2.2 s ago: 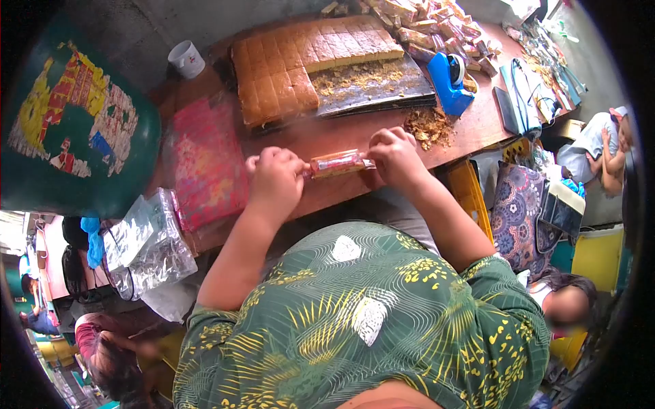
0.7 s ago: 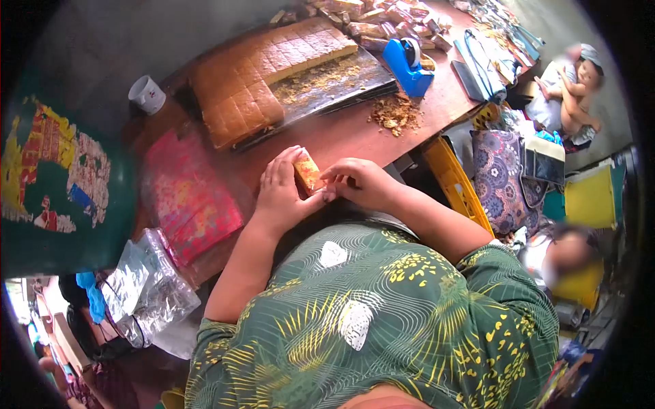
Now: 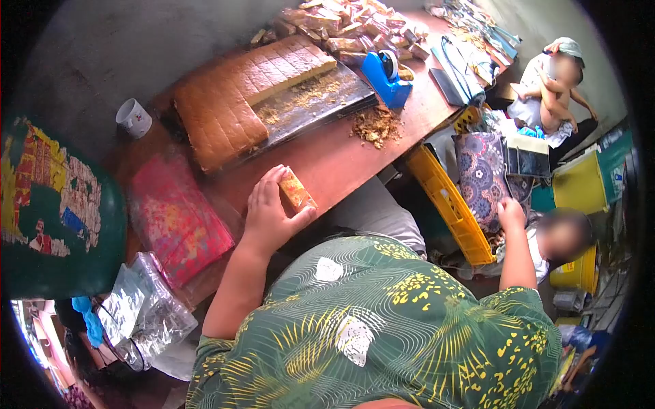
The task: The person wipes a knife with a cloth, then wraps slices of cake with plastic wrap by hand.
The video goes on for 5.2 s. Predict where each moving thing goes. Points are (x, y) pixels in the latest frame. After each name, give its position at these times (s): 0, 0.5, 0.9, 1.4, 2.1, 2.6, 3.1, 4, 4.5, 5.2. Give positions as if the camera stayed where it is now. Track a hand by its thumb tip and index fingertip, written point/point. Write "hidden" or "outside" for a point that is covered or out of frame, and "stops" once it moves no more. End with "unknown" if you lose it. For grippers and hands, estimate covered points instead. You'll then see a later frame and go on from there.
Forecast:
right hand: (500, 204)/(502, 204) (551, 242)/(550, 245) (534, 162)/(537, 158) (407, 81)/(404, 74) (400, 75)/(397, 76) (426, 97)/(428, 97) (414, 101)/(411, 102) (395, 117)/(398, 116) (303, 208)/(301, 198) (291, 188)/(290, 177)

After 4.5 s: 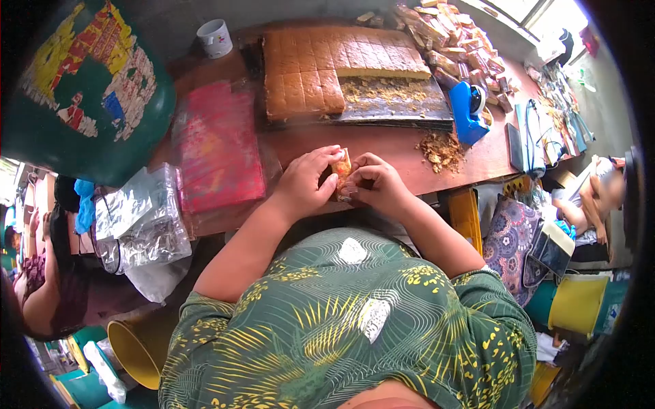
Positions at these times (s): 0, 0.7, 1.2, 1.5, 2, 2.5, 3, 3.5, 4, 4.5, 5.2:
cake slice in clear printed wrap: (342, 173) (344, 180) (344, 179) (344, 178) (352, 176) (352, 176) (345, 176) (344, 177) (346, 178) (345, 186) hidden
left hand: (333, 179)/(338, 157) (324, 180)/(336, 155) (328, 183)/(337, 155) (329, 184)/(337, 152) (339, 183)/(337, 161) (344, 188)/(335, 170) (343, 191)/(332, 169) (344, 192)/(333, 169) (347, 191)/(335, 170) (348, 196)/(343, 176) (266, 145)/(251, 127)
right hand: (347, 193)/(349, 183) (343, 169)/(347, 159) (345, 164)/(346, 160) (341, 163)/(348, 153) (483, 117)/(482, 121) (478, 128)/(479, 133) (481, 133)/(480, 137) (482, 130)/(479, 134) (433, 136)/(427, 141) (349, 182)/(360, 179) (443, 51)/(460, 47)

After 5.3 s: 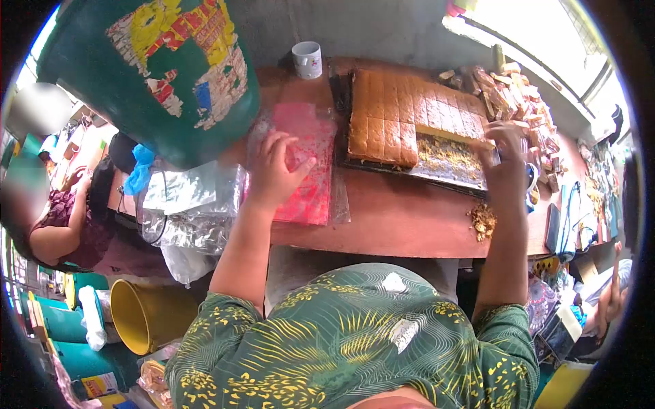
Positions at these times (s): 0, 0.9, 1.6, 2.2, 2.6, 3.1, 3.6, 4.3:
golden-brown cake slice: (408, 145) (413, 148) (417, 141) (481, 200) (442, 205) (402, 212) (406, 214) (407, 215)
clear plastic wrap sheet with red print: hidden (295, 157) (298, 159) (393, 168) (394, 216) (398, 221) (407, 218) (407, 214)
left hand: (313, 164)/(297, 149) (297, 163)/(291, 163) (299, 164)/(288, 164) (415, 221)/(409, 208) (380, 231)/(376, 194) (378, 234)/(377, 198) (413, 179)/(407, 165) (405, 216)/(420, 192)
right hand: (474, 146)/(486, 134) (425, 164)/(421, 135) (428, 156)/(429, 136) (474, 214)/(492, 198) (445, 223)/(457, 199) (413, 229)/(412, 196) (419, 257)/(416, 249) (418, 220)/(421, 213)

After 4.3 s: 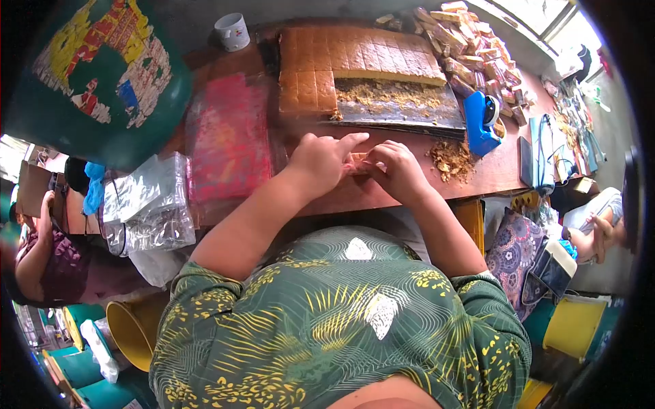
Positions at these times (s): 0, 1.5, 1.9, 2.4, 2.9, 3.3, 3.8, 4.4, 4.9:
golden-brown cake slice: (355, 165) (356, 173) (359, 161) (373, 164) stops
clear plastic wrap sheet with red print: (355, 164) (356, 173) (359, 161) (373, 164) stops
left hand: (353, 166)/(364, 137) (320, 185)/(322, 183) (343, 167)/(339, 148) (369, 186)/(371, 145) (375, 197)/(373, 146) (374, 194)/(372, 145) stops
right hand: (369, 168)/(370, 160) (390, 183)/(382, 176) (377, 193)/(379, 169) (375, 195)/(373, 187) (503, 129)/(494, 134) (493, 147)/(496, 152) (497, 148)/(490, 154) (502, 112)/(497, 107) (487, 150)/(483, 153)

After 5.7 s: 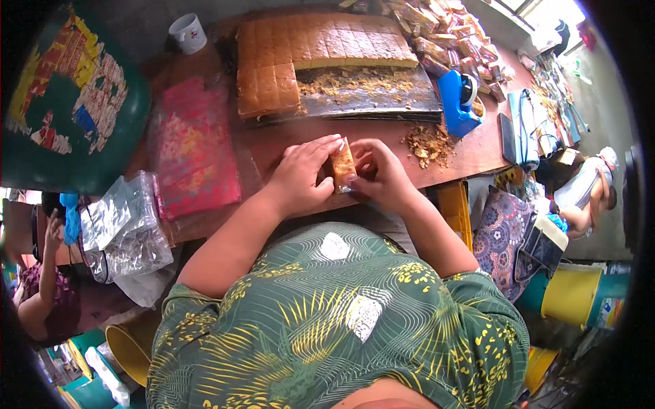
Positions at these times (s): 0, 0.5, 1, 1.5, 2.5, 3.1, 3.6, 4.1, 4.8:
golden-brown cake slice: (343, 167) (349, 173) (354, 174) (351, 172) hidden hidden hidden hidden hidden
golden-brown cake slice: (288, 88) (288, 88) (288, 88) (288, 88) (288, 88) (288, 88) (289, 84) (331, 67) (400, 108)
clear plastic wrap sheet with red print: (343, 167) (349, 173) (354, 174) (351, 172) hidden hidden hidden hidden hidden
left hand: (328, 181)/(339, 141) (333, 177)/(337, 149) (335, 181)/(335, 158) (340, 181)/(334, 164) (280, 148)/(270, 137) (293, 152)/(286, 140) (293, 153)/(290, 146) (206, 132)/(192, 126) (178, 119)/(185, 119)
right hand: (345, 180)/(349, 153) (481, 105)/(469, 112) (471, 127)/(475, 133) (429, 137)/(429, 144) (414, 41)/(432, 33) (311, 100)/(314, 58) (301, 106)/(297, 68) (340, 83)/(345, 60) (398, 129)/(413, 111)

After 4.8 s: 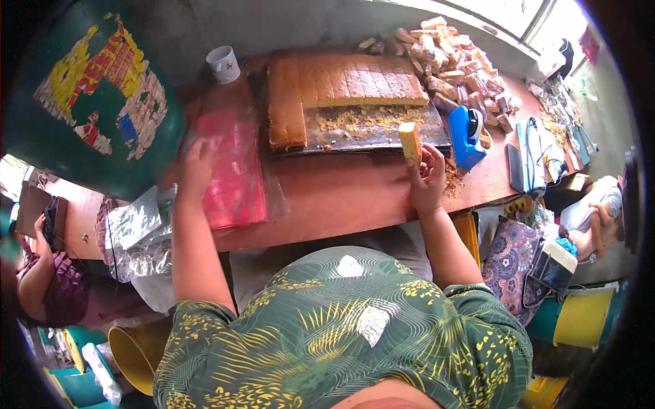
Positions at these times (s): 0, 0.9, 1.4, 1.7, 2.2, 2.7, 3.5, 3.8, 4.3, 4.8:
golden-brown cake slice: (410, 143) (339, 181) (341, 186) (341, 186) (346, 184) (345, 187) (343, 188) (342, 189) (344, 183) (350, 189)
clear plastic wrap sheet with red print: (220, 153) (330, 204) (340, 200) (341, 194) (346, 179) (345, 186) (343, 188) (342, 189) (344, 183) (350, 190)
left hand: (215, 142)/(221, 143) (324, 221)/(303, 178) (322, 217)/(305, 180) (326, 161)/(315, 127) (340, 183)/(350, 153) (325, 184)/(325, 162) (309, 190)/(305, 187) (311, 197)/(311, 190) (328, 194)/(316, 175) (346, 195)/(345, 166)
right hand: (409, 162)/(423, 145) (354, 196)/(351, 167) (355, 196)/(348, 169) (362, 242)/(352, 224) (357, 180)/(359, 171) (366, 181)/(370, 177) (375, 187)/(380, 183) (377, 195)/(368, 186) (363, 209)/(364, 191) (366, 216)/(359, 207)

